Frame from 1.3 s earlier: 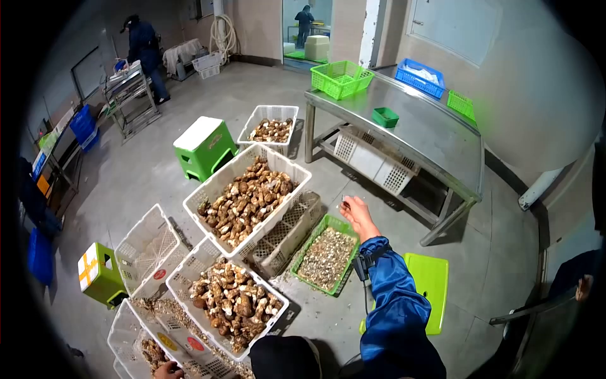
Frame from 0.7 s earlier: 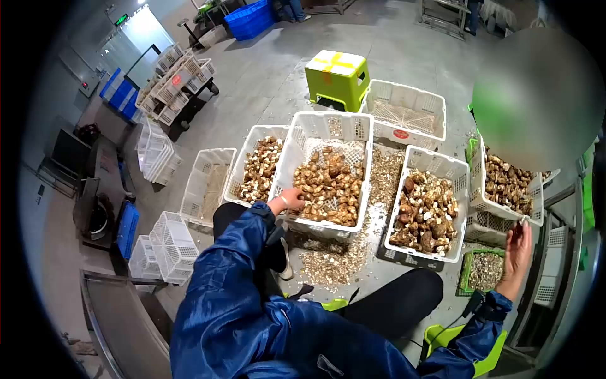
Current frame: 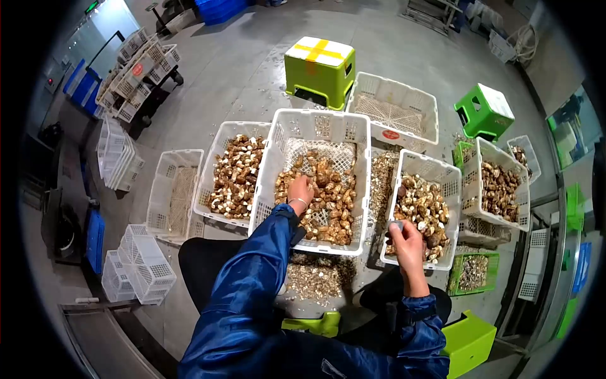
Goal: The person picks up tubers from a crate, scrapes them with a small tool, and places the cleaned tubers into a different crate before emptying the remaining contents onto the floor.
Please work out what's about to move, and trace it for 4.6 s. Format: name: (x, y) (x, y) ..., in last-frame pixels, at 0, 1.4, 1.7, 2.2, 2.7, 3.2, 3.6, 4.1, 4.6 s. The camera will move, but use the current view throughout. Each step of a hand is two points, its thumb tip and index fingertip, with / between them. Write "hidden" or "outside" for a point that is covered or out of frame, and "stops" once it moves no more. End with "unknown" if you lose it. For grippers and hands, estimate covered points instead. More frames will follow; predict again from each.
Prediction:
small metal scraper: (395, 225) (325, 292) (327, 290) (326, 289) (318, 294) (315, 296) (322, 293) (320, 292) (314, 290)
brown tuber: hidden (314, 284) (316, 288) (314, 285) (308, 287) (307, 287) (307, 287) (308, 289) (300, 290)
left hand: (311, 188)/(307, 182) (309, 291)/(312, 279) (310, 292)/(313, 281) (306, 288)/(310, 278) (301, 284)/(310, 277) (306, 291)/(308, 279) (306, 292)/(309, 278) (299, 284)/(311, 287) (294, 279)/(307, 290)
right hand: (392, 225)/(391, 231) (324, 297)/(322, 289) (327, 297)/(326, 290) (327, 295)/(327, 293) (323, 298)/(321, 293) (319, 299)/(318, 293) (324, 294)/(322, 293) (322, 296)/(321, 294) (318, 293)/(316, 291)

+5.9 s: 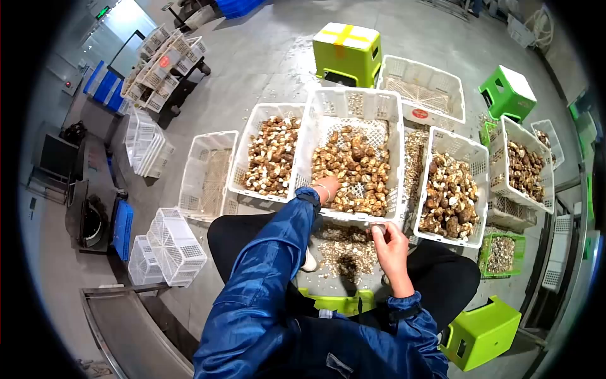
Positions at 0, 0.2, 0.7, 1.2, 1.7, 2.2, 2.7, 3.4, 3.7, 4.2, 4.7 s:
small metal scraper: (378, 226) (379, 225) (381, 224) (381, 235) (373, 240) (371, 239) (368, 241) (365, 246) (380, 234) (387, 225) (395, 220)
brown tuber: hidden hidden (358, 208) (362, 233) (359, 234) (359, 233) (356, 239) (355, 242) (350, 237) hidden hidden
left hand: (331, 192)/(333, 188) (331, 194)/(334, 190) (357, 215)/(358, 205) (359, 242)/(358, 228) (354, 239)/(360, 232) (352, 235)/(359, 228) (356, 245)/(356, 230) (352, 236)/(362, 236) (342, 226)/(354, 233) (338, 188)/(337, 183) (350, 191)/(346, 184)
right hand: (375, 228)/(375, 231) (377, 226)/(377, 227) (378, 227)/(379, 225) (378, 237)/(375, 237) (372, 244)/(372, 238) (372, 243)/(374, 239) (370, 246)/(369, 244) (368, 247)/(367, 241) (379, 234)/(376, 232) (385, 226)/(382, 227) (392, 220)/(390, 221)

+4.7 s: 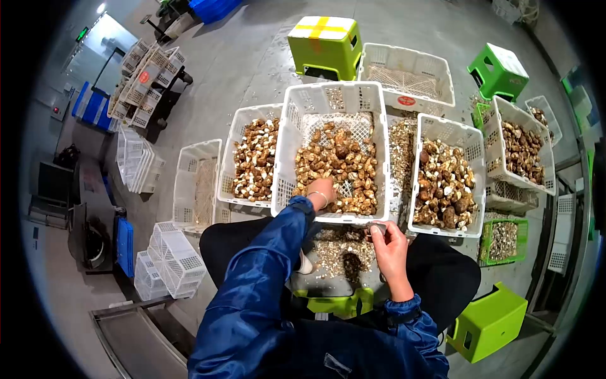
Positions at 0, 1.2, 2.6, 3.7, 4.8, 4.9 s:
small metal scraper: (377, 226) (359, 255) (372, 241) (372, 232) (385, 223) (386, 222)
brown tuber: hidden (341, 248) (282, 214) hidden hidden hidden
left hand: (334, 192)/(330, 185) (329, 256)/(333, 240) (267, 210)/(279, 207) (337, 213)/(343, 204) (351, 199)/(343, 195) (352, 199)/(344, 194)
right hand: (373, 228)/(372, 228) (355, 259)/(353, 253) (369, 242)/(367, 241) (370, 233)/(369, 235) (381, 224)/(380, 223) (383, 222)/(381, 220)

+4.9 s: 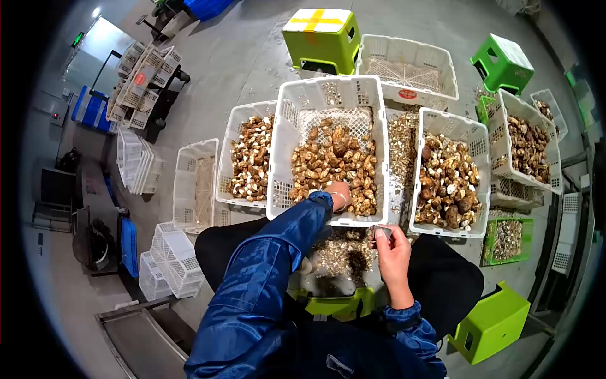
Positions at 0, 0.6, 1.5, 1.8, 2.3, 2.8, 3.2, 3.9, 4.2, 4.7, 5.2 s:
small metal scraper: (382, 231) (373, 241) (360, 247) (354, 255) (351, 264) (341, 266) (350, 260) (349, 265) (337, 274) (347, 267) (391, 246)
brown tuber: hidden hidden (340, 234) (333, 255) (330, 263) (330, 260) (333, 255) (326, 258) (324, 262) (323, 268) hidden
left hand: (350, 200)/(342, 195) (346, 198)/(344, 193) (334, 238)/(340, 226) (331, 263)/(333, 248) (328, 273)/(327, 255) (328, 268)/(327, 252) (323, 257)/(331, 252) (316, 250)/(329, 252) (316, 253)/(327, 254) (319, 260)/(331, 264) (245, 190)/(261, 186)
right hand: (378, 232)/(376, 229) (369, 241)/(369, 239) (359, 249)/(358, 242) (352, 257)/(350, 255) (346, 268)/(343, 258) (342, 270)/(341, 262) (344, 266)/(347, 262) (346, 269)/(343, 264) (335, 279)/(336, 270) (344, 271)/(345, 267) (387, 247)/(382, 250)

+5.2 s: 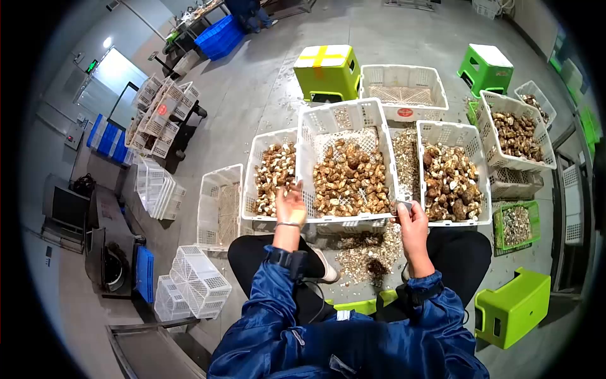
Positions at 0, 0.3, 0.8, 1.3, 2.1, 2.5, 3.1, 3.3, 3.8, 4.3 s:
small metal scraper: (403, 204) (415, 196) (406, 205) (374, 241) (371, 232) (379, 230) (374, 231) (379, 228) (375, 229) (371, 230)
brown tuber: hidden hidden (377, 194) (361, 220) (357, 231) (362, 235) (360, 227) stops
left hand: (283, 185)/(296, 182) (379, 203)/(371, 201) (375, 193)/(376, 189) (358, 227)/(358, 217) (352, 240)/(350, 230) (354, 241)/(352, 231) (357, 237)/(355, 226) (359, 238)/(355, 229) (357, 237)/(354, 229) (355, 232)/(357, 225)
right hand: (401, 204)/(397, 209) (416, 197)/(411, 199) (404, 207)/(402, 207) (373, 247)/(373, 243) (371, 234)/(370, 228) (378, 230)/(375, 229) (373, 234)/(373, 230) (377, 229)/(375, 225) (375, 230)/(371, 227) (371, 233)/(370, 226)

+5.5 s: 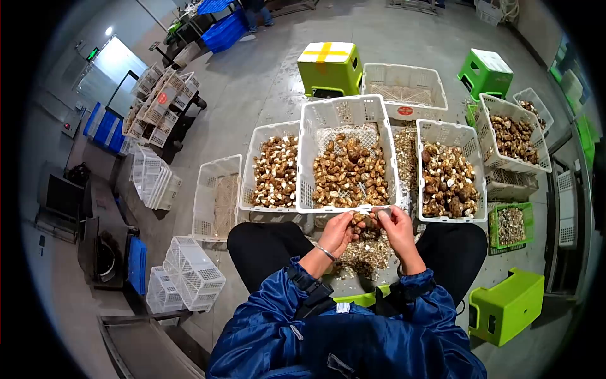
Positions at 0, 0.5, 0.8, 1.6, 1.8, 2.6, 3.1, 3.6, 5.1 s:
small metal scraper: (382, 211) (370, 217) (390, 205) (386, 199) (385, 201) (383, 212) (387, 212) (385, 216) (380, 216)
brown tuber: (359, 219) (361, 220) (335, 193) hidden hidden hidden hidden hidden hidden
left hand: (352, 213)/(361, 214) (355, 212)/(363, 215) (326, 196)/(333, 196) (336, 174)/(336, 173) (334, 177)/(337, 167) (366, 220)/(365, 210) (366, 222)/(364, 213) (363, 217)/(363, 207) (356, 210)/(360, 211)
right hand: (380, 213)/(376, 210) (373, 219)/(376, 219) (389, 205)/(386, 205) (384, 200)/(383, 203) (383, 201)/(382, 203) (382, 212)/(379, 210) (384, 213)/(381, 209) (385, 215)/(384, 213) (376, 218)/(376, 219)

